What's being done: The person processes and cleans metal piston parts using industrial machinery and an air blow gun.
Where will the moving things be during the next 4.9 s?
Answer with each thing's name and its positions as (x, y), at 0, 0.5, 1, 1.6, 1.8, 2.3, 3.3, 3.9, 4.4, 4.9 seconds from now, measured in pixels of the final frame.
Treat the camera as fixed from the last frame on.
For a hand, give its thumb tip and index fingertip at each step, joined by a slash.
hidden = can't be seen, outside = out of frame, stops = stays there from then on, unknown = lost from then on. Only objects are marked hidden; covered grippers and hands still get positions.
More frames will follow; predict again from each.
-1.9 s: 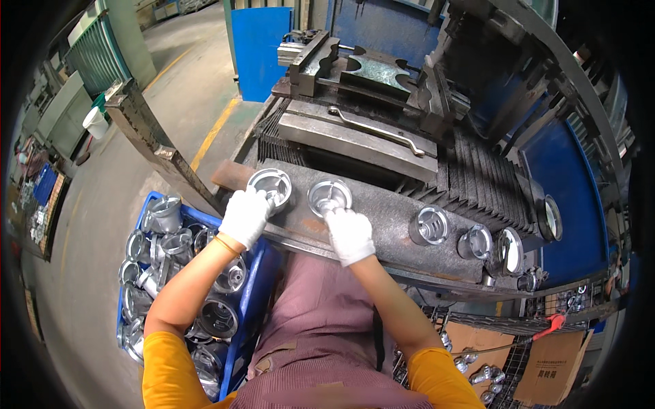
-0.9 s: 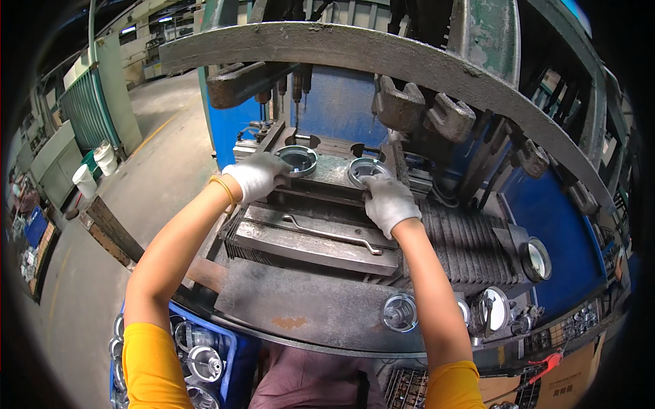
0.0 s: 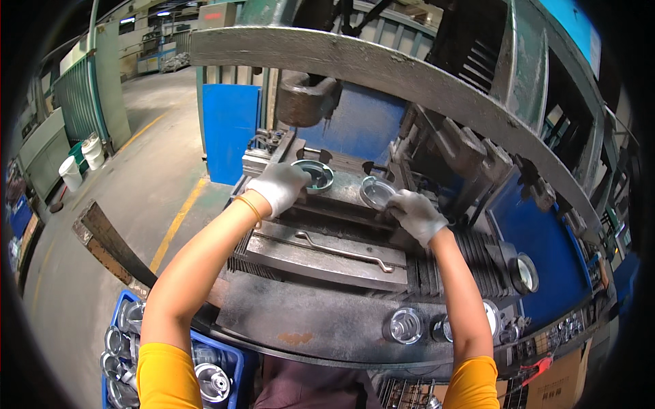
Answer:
silver metal piston: (405, 326) (405, 326) (405, 326) (405, 326) (405, 326) (371, 322) (311, 323) (292, 316) stops
red air blow gun: (541, 367) (541, 367) (541, 367) (541, 367) (541, 367) (541, 367) (444, 369) (322, 349) stops
left hand: (294, 189)/(297, 184) (299, 194)/(298, 185) (292, 196)/(290, 187) (332, 247)/(346, 224) (364, 324)/(377, 302) (359, 339)/(354, 321) (316, 332)/(298, 293) (303, 329)/(274, 287) stops
right hand: (391, 209)/(387, 209) (387, 207)/(387, 209) (382, 210)/(379, 208) (375, 399)/(384, 390) (359, 406)/(371, 395) (474, 388)/(482, 385) (452, 370)/(442, 357) (316, 359)/(322, 354) (310, 354)/(318, 348) (313, 356)/(323, 350)

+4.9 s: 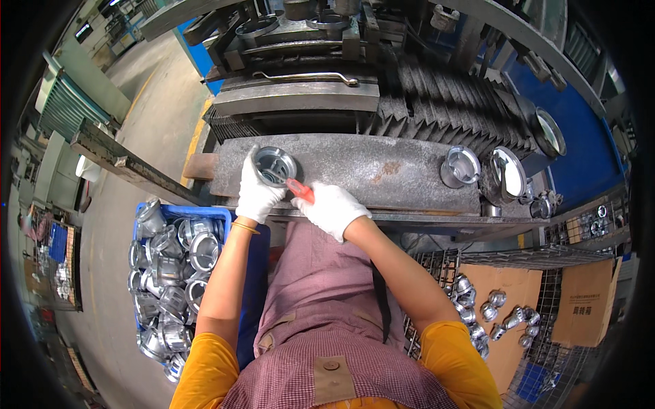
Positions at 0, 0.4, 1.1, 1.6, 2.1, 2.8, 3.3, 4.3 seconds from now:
silver metal piston: (274, 167) (275, 165) (277, 168) (278, 168) (261, 162) stops
silver metal piston: (461, 167) (461, 167) (461, 167) (461, 167) (461, 167) (362, 168) (337, 160) (334, 159)
red air blow gun: (301, 190) (309, 180) (326, 199) (325, 200) (409, 201) (427, 226) (368, 195) (370, 179)
left hand: (292, 183)/(256, 148) (290, 179)/(255, 147) (289, 177)/(259, 148) (288, 178)/(259, 149) (272, 193)/(242, 151) (360, 186)/(359, 153) (344, 180)/(325, 136) (342, 176)/(320, 132)
right hand: (295, 203)/(313, 200) (306, 190)/(319, 189) (319, 211)/(334, 208) (318, 211)/(332, 209) (393, 210)/(389, 201) (414, 232)/(415, 222) (354, 205)/(362, 204) (360, 188)/(368, 189)

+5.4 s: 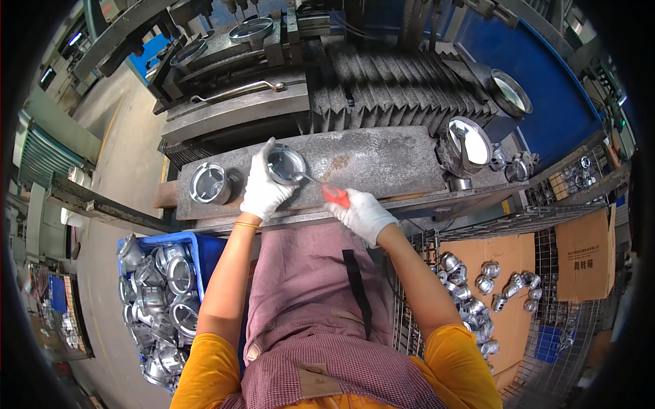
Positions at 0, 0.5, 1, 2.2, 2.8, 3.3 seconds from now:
silver metal piston: (285, 166) (293, 160) (277, 176) (250, 184) stops
red air blow gun: (336, 196) (401, 195) (566, 202) (561, 211) stops
small dark brush: (460, 143) (460, 143) (460, 143) outside (460, 4) (485, 39)
left hand: (300, 179)/(270, 141) (302, 181)/(280, 144) (265, 202)/(265, 190) (255, 210)/(250, 193) (248, 215)/(242, 200) (245, 213)/(237, 198)
right hand: (328, 207)/(339, 201) (391, 202)/(399, 186) (530, 184)/(546, 178) outside (460, 9)/(460, 3) (498, 49)/(496, 42)

